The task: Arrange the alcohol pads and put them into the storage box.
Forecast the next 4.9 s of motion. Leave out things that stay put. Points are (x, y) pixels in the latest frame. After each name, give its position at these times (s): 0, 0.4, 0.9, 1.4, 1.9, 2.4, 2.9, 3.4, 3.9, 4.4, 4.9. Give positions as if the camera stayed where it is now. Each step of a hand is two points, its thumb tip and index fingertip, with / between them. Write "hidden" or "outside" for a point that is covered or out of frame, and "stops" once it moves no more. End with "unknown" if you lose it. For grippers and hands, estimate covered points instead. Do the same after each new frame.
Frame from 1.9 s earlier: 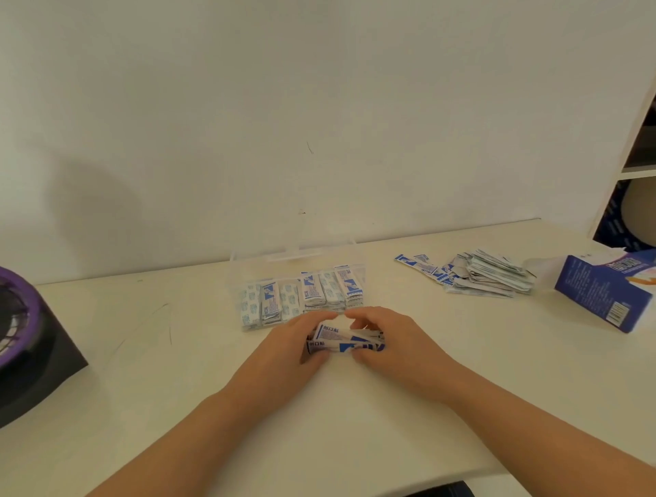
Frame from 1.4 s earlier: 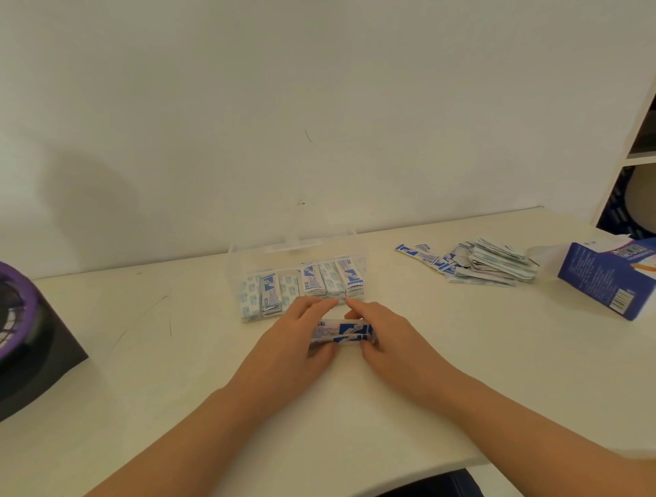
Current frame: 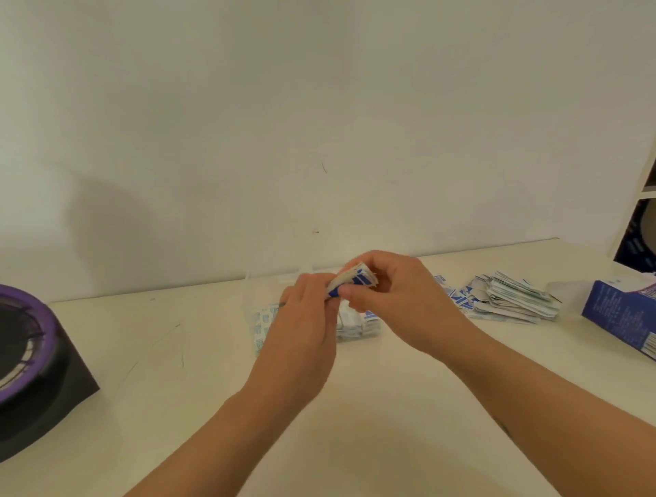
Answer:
small stack of blue-and-white packets: (352, 280) (289, 262) (287, 296) (282, 318) stops
large stack of mixed pad packets: (516, 297) (516, 297) (516, 297) (516, 297) (516, 297) (516, 297) (485, 303) (493, 323) (502, 305) (498, 253) (329, 367)
left hand: (334, 291)/(348, 280) (270, 263)/(280, 250) (271, 288)/(271, 306) (277, 285)/(276, 313) (277, 260)/(271, 287) (412, 317)/(420, 315) (441, 327)/(450, 323) (431, 337)/(442, 331) (461, 356)/(465, 333) (468, 310)/(429, 273) (328, 337)/(348, 335)
right hand: (338, 288)/(336, 282) (293, 252)/(291, 252) (290, 303)/(284, 305) (280, 302)/(279, 298) (288, 265)/(284, 261) (470, 302)/(482, 271) (467, 329)/(466, 303) (467, 318)/(493, 313) (499, 289)/(504, 280) (491, 240)/(495, 224) (332, 366)/(342, 311)

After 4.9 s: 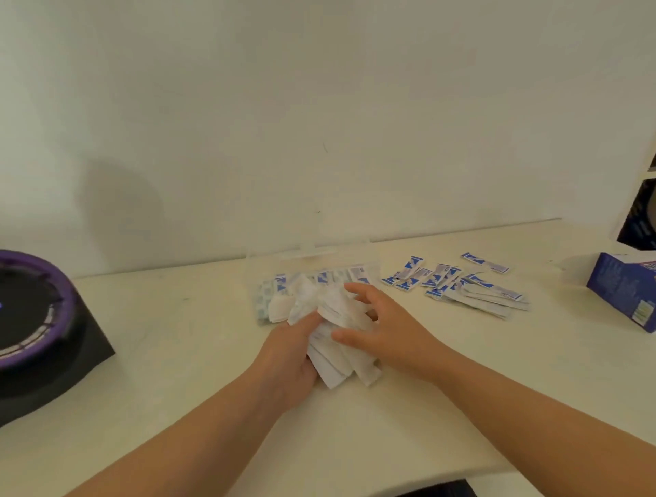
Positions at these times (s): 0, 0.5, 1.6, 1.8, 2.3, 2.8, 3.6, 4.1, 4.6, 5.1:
large stack of mixed pad packets: (326, 330) (328, 295) (344, 328) (352, 330) (370, 334) (352, 327) (307, 292) (356, 338) (346, 329) (338, 326)
left hand: (326, 305)/(345, 304) (343, 292)/(346, 273) (336, 341)/(324, 287) (351, 347)/(342, 288) (363, 344)/(370, 310) (330, 307)/(335, 295) (305, 288)/(292, 270) (360, 358)/(365, 311) (342, 335)/(353, 305) (334, 333)/(342, 297)
right hand: (330, 331)/(340, 282) (342, 312)/(345, 259) (365, 352)/(357, 314) (375, 346)/(364, 313) (374, 353)/(365, 293) (360, 346)/(360, 285) (359, 350)/(361, 340) (354, 356)/(358, 300) (374, 319)/(370, 312) (367, 371)/(370, 350)

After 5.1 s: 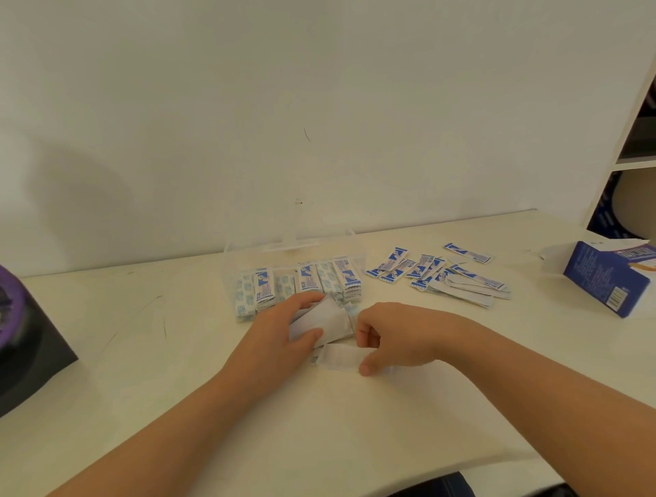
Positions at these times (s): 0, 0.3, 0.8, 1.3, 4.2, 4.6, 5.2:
large stack of mixed pad packets: (324, 322) (324, 320) (318, 330) (330, 326) (310, 321) (332, 329) (314, 330)
left hand: (319, 328)/(326, 290) (317, 326)/(325, 289) (321, 304)/(334, 293) (339, 351)/(334, 289) (331, 315)/(351, 309) (352, 322)/(363, 307) (344, 321)/(349, 309)
right hand: (354, 366)/(356, 345) (359, 372)/(356, 357) (344, 348)/(331, 336) (339, 342)/(326, 282) (324, 352)/(297, 315) (341, 315)/(341, 311) (338, 305)/(333, 304)

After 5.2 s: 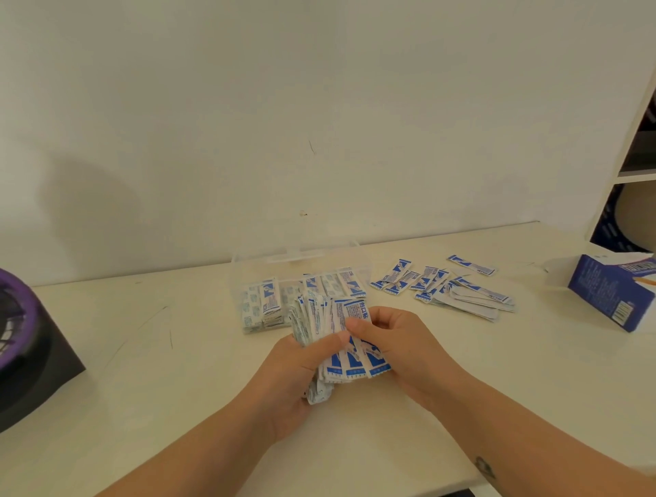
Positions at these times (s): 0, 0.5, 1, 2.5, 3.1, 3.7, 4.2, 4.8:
large stack of mixed pad packets: (320, 342) (312, 339) (314, 339) (315, 338) (288, 331) (311, 341) (316, 346) (306, 338)
bunch of blue-and-white packets: (356, 342) (354, 339) (355, 341) hidden hidden (420, 315) stops
bunch of pale patterned packets: hidden hidden hidden (337, 331) (337, 371) stops
left hand: (350, 333)/(354, 321) (341, 337)/(343, 322) (347, 335)/(350, 322) (333, 328)/(343, 313) (301, 313)/(309, 298) (328, 336)/(340, 320) (344, 340)/(349, 316) (332, 330)/(333, 311)
right hand: (344, 317)/(339, 316) (348, 315)/(338, 312) (342, 317)/(332, 317) (338, 317)/(336, 321) (339, 297)/(351, 276) (390, 295)/(390, 282) (329, 325)/(328, 324) (333, 316)/(330, 306)

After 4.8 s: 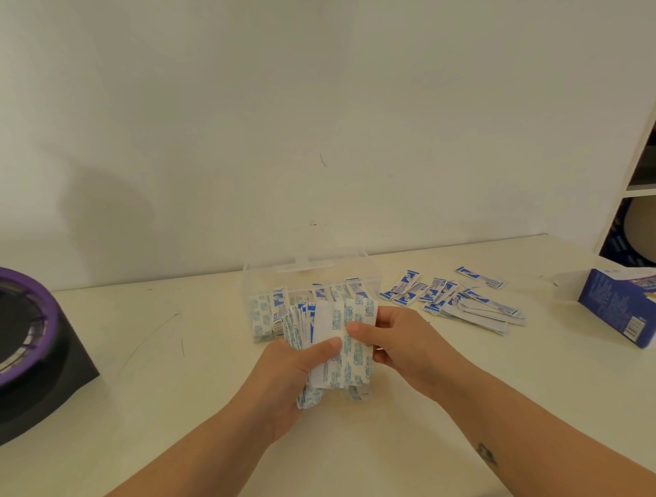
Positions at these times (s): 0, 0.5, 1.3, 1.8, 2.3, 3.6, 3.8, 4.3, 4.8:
large stack of mixed pad packets: (317, 348) (305, 344) (317, 356) (325, 360) (330, 367) (317, 360) (302, 357) (298, 359) (322, 354)
left hand: (344, 340)/(344, 322) (317, 322)/(329, 320) (341, 342)/(348, 328) (349, 344)/(360, 326) (350, 344)/(366, 335) (336, 348)/(345, 328) (330, 338)/(330, 323) (306, 340)/(317, 331) (329, 345)/(344, 322)
right hand: (343, 326)/(340, 317) (356, 300)/(360, 290) (360, 318)/(358, 316) (362, 319)/(355, 321) (352, 321)/(344, 321) (355, 318)/(353, 324) (347, 319)/(344, 319) (342, 320)/(354, 297) (333, 328)/(333, 331)

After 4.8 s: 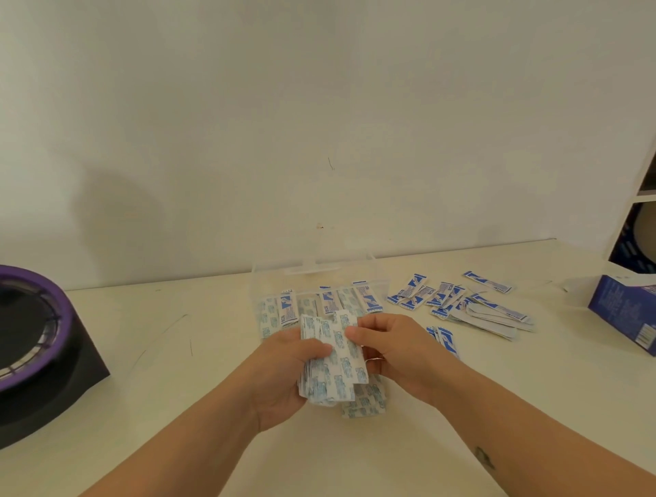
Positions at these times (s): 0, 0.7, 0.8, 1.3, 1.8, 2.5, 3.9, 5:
large stack of mixed pad packets: (330, 358) (334, 349) (335, 349) (337, 345) (334, 354) (338, 352) (343, 336) (344, 379)
single white packet: hidden hidden hidden hidden (318, 391) (318, 393) (313, 402) (306, 410)
left hand: (338, 348)/(352, 325) (332, 334)/(347, 317) (334, 335)/(350, 316) (330, 322)/(349, 316) (336, 330)/(336, 318) (324, 313)/(345, 318) (277, 295)/(307, 288) (312, 415)/(332, 366)
right hand: (342, 331)/(341, 335) (343, 327)/(331, 319) (344, 327)/(332, 318) (339, 328)/(326, 312) (336, 336)/(326, 320) (337, 334)/(327, 316) (332, 343)/(332, 315) (336, 354)/(324, 335)

